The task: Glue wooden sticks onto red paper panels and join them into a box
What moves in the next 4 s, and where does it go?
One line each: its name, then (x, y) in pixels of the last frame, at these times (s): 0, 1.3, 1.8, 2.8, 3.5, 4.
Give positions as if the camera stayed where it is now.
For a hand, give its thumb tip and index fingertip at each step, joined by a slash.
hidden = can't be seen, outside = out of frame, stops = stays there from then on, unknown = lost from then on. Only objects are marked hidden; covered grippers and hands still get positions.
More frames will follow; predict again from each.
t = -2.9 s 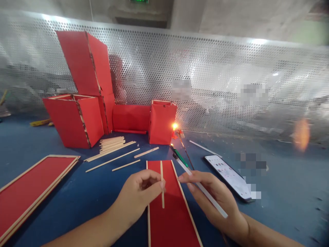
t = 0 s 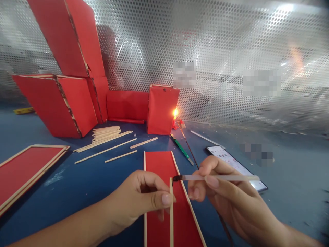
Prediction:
short flat wooden stick: (171, 214) (171, 207) (170, 205) (171, 207) (170, 204) (170, 204)
translucent hot glue stick with burnt tip: (216, 178) (214, 187) (212, 195) (212, 187) (211, 191) (213, 196)
left hand: (176, 198)/(168, 207) (173, 185)/(165, 191) (170, 181)/(163, 190) (172, 185)/(167, 190) (170, 184)/(164, 189) (169, 183)/(164, 187)
right hand: (207, 175)/(204, 179) (204, 186)/(201, 190) (203, 195)/(201, 199) (200, 186)/(198, 190) (205, 192)/(200, 194) (207, 201)/(203, 202)

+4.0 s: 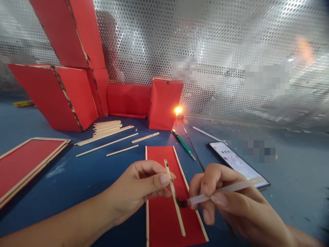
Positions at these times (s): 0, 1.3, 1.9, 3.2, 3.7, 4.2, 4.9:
short flat wooden stick: (175, 198) (175, 201) (172, 191) (172, 194) (169, 188) (166, 184) (167, 191)
translucent hot glue stick with burnt tip: (220, 191) (219, 191) (222, 205) (216, 189) (216, 226) (204, 220) (195, 203)
left hand: (174, 177)/(168, 181) (176, 179)/(168, 185) (171, 169)/(166, 176) (171, 171)/(167, 178) (168, 166)/(162, 172) (166, 161)/(160, 171) (167, 166)/(160, 174)
right hand: (214, 196)/(210, 197) (212, 192)/(207, 196) (215, 214)/(210, 216) (209, 191)/(204, 192) (201, 240)/(195, 245) (227, 227)/(188, 225) (190, 204)/(185, 207)

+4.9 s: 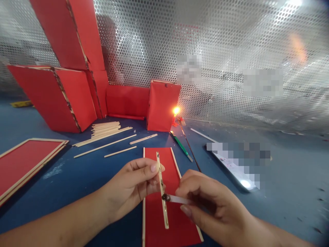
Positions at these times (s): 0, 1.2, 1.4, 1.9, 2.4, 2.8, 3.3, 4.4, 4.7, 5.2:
short flat wooden stick: (162, 191) (165, 198) (165, 198) (165, 202) (165, 196) (164, 194) (162, 176) (180, 209) (173, 223) (174, 242)
translucent hot glue stick with burnt tip: (190, 203) (191, 204) (188, 204) (189, 204) (190, 202) (192, 192) (212, 224) (209, 192) (195, 204) (193, 220)
left hand: (163, 166)/(157, 174) (166, 170)/(161, 179) (166, 171)/(160, 179) (168, 175)/(161, 181) (165, 172)/(161, 178) (162, 169)/(159, 175) (156, 160)/(152, 164) (151, 162)/(155, 159) (152, 186)/(154, 175) (152, 189)/(152, 181)
right hand: (186, 204)/(180, 206) (179, 204)/(174, 209) (179, 203)/(174, 210) (179, 207)/(181, 215) (180, 200)/(183, 209) (183, 190)/(177, 196) (189, 193)/(188, 199) (182, 221)/(187, 224) (182, 227)/(182, 239) (186, 244)/outside

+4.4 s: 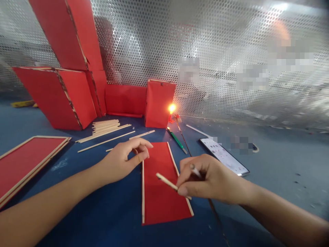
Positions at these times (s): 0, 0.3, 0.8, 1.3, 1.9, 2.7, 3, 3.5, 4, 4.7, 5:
short flat wooden stick: (174, 187) (168, 199) (169, 213) (168, 215) (168, 217) (167, 219) (167, 220) (168, 219) (170, 218) stops
translucent hot glue stick with burnt tip: (197, 172) (187, 184) (185, 197) (184, 199) (184, 204) (184, 211) (184, 211) (184, 200) (188, 190) (186, 196) (186, 198)
left hand: (150, 151)/(153, 150) (150, 172)/(152, 164) (150, 176)/(151, 169) (150, 175)/(151, 170) (149, 174)/(150, 169) (148, 174)/(150, 169) (149, 174)/(150, 168) (151, 176)/(156, 165) (156, 224)/(164, 179) stops
right hand: (175, 194)/(179, 197) (175, 202)/(176, 211) (179, 215)/(193, 223) (179, 214)/(196, 216) (178, 218)/(194, 219) (179, 219)/(197, 230) (179, 217)/(197, 226) (172, 223)/(180, 223) (180, 217)/(190, 215) (180, 215)/(188, 217) (178, 213)/(187, 219)

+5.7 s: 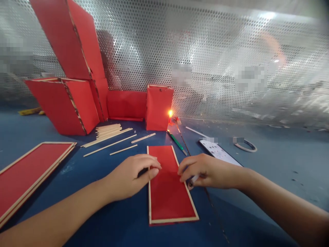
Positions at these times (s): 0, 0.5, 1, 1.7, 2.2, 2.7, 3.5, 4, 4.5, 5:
short flat wooden stick: (174, 220) (146, 195) (146, 184) (149, 154) (155, 150) stops
translucent hot glue stick with burnt tip: (193, 180) (194, 182) (195, 157) (189, 174) (192, 171) (201, 157) (213, 139) (214, 141) (221, 143) (221, 143)
red paper panel edged with sticks: (169, 181) (183, 197) (184, 195) (170, 191) stops
left hand: (157, 169)/(161, 170) (145, 149)/(145, 158) (173, 223)/(177, 221) (144, 182)/(149, 189) (152, 176)/(152, 175) (153, 175)/(153, 174) (152, 174)/(152, 175) (152, 174)/(153, 174) (153, 175)/(153, 174) (153, 176)/(153, 174)
right hand: (187, 188)/(181, 188) (175, 185)/(177, 188) (185, 163)/(191, 167) (193, 178)/(193, 174) (186, 171)/(191, 174) unknown

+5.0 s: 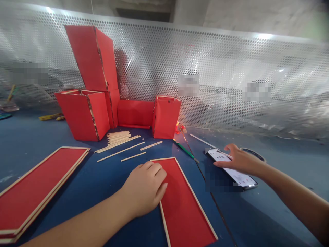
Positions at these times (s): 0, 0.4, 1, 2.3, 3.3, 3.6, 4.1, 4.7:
translucent hot glue stick with burnt tip: (228, 153) (230, 146) (199, 170) (201, 170) (225, 204) (217, 214) (221, 227) (223, 235)
short flat wooden stick: hidden hidden hidden hidden (187, 210) (187, 222) (193, 241) outside
left hand: (164, 184)/(163, 182) (132, 147)/(135, 144) (113, 144)/(111, 141) (121, 138)/(120, 134) (175, 211)/(180, 219) (176, 228)/(181, 227) outside outside
right hand: (216, 160)/(224, 150) (220, 149)/(227, 141) (194, 168)/(197, 180) (197, 168)/(191, 174) (201, 206)/(198, 204) (204, 219)/(202, 223) (221, 237)/(217, 243) (225, 246)/outside

